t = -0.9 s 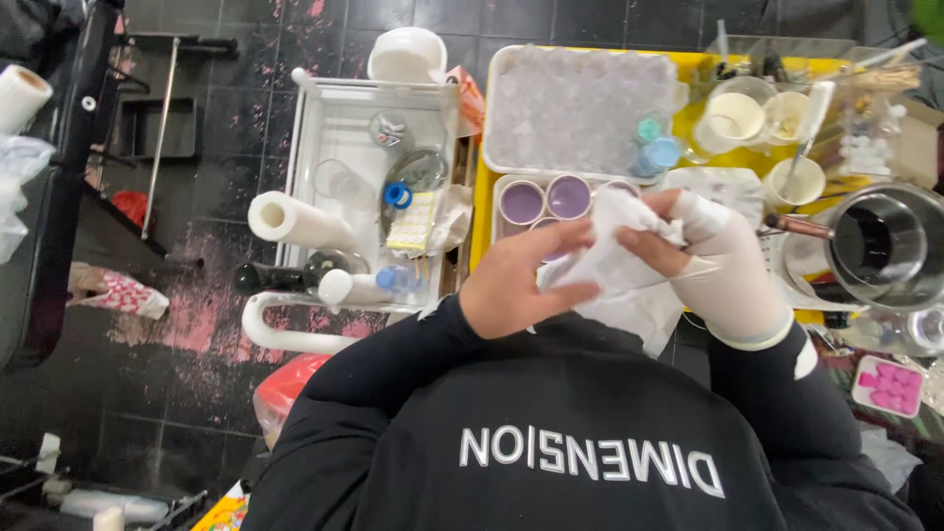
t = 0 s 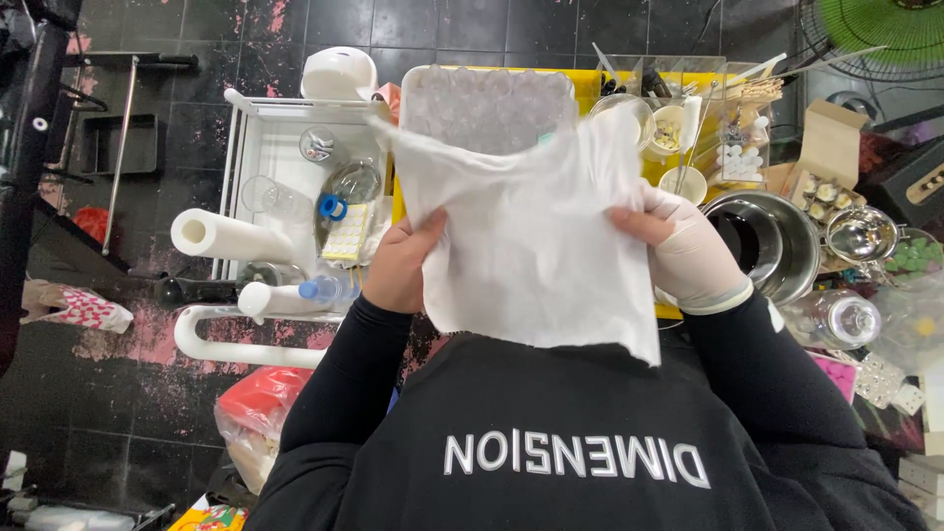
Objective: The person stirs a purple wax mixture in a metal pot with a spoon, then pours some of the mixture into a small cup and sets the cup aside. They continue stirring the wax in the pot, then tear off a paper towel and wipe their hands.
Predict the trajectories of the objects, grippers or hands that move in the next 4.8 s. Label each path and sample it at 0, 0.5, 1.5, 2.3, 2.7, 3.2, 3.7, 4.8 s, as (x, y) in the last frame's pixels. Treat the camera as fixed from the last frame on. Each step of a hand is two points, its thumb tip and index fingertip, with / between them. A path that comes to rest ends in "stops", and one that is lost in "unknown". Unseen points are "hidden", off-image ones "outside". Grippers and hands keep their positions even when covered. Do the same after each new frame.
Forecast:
white paper towel: (534, 243) (566, 261) (581, 257) (553, 181) (560, 254) (556, 227) (556, 282) (677, 305)
left hand: (439, 214)/(458, 199) (416, 253)/(461, 245) (538, 239)/(572, 215) (529, 225)/(532, 193) (491, 237)/(528, 239) (503, 220)/(511, 186) (517, 276)/(520, 280) (428, 91)/(420, 54)
right hand: (622, 208)/(608, 196) (671, 221)/(644, 219) (623, 276)/(617, 160) (588, 231)/(571, 215) (606, 199)/(584, 182) (579, 224)/(577, 185) (624, 327)/(601, 302) (698, 317)/(691, 277)

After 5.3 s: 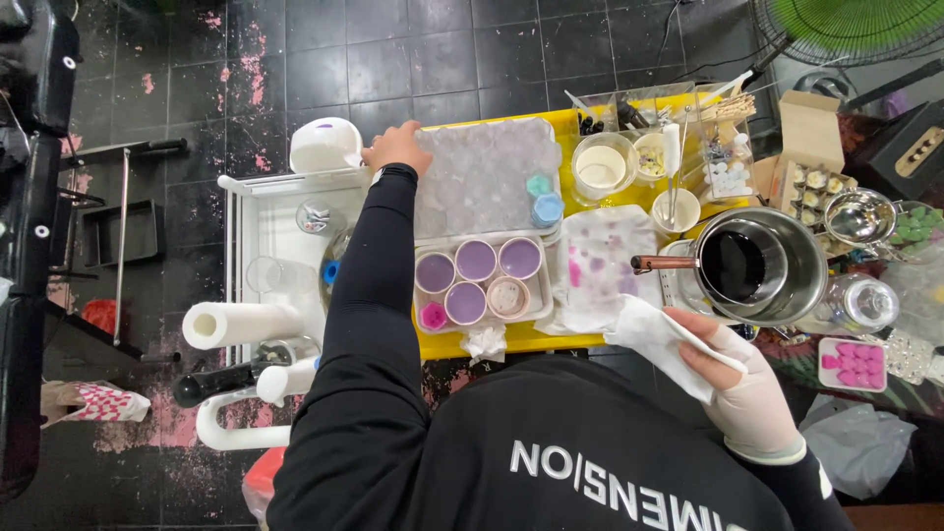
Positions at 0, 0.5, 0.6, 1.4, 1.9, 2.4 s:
white paper towel: (664, 342) (665, 315) (650, 287) (610, 301) (611, 320) (576, 284)
small clear plastic cup: hidden (460, 167) (529, 220) (579, 315) (594, 304) (565, 311)
left hand: (423, 156)/(415, 126) (486, 178)/(459, 157) (535, 235)/(511, 212) (589, 318)/(591, 295) (601, 320)/(592, 279) (553, 292)/(570, 273)
right hand: (685, 352)/(670, 314) (683, 332)/(673, 292) (658, 311)/(653, 270) (651, 274)/(583, 276) (636, 264)/(591, 292) (589, 323)/(576, 272)

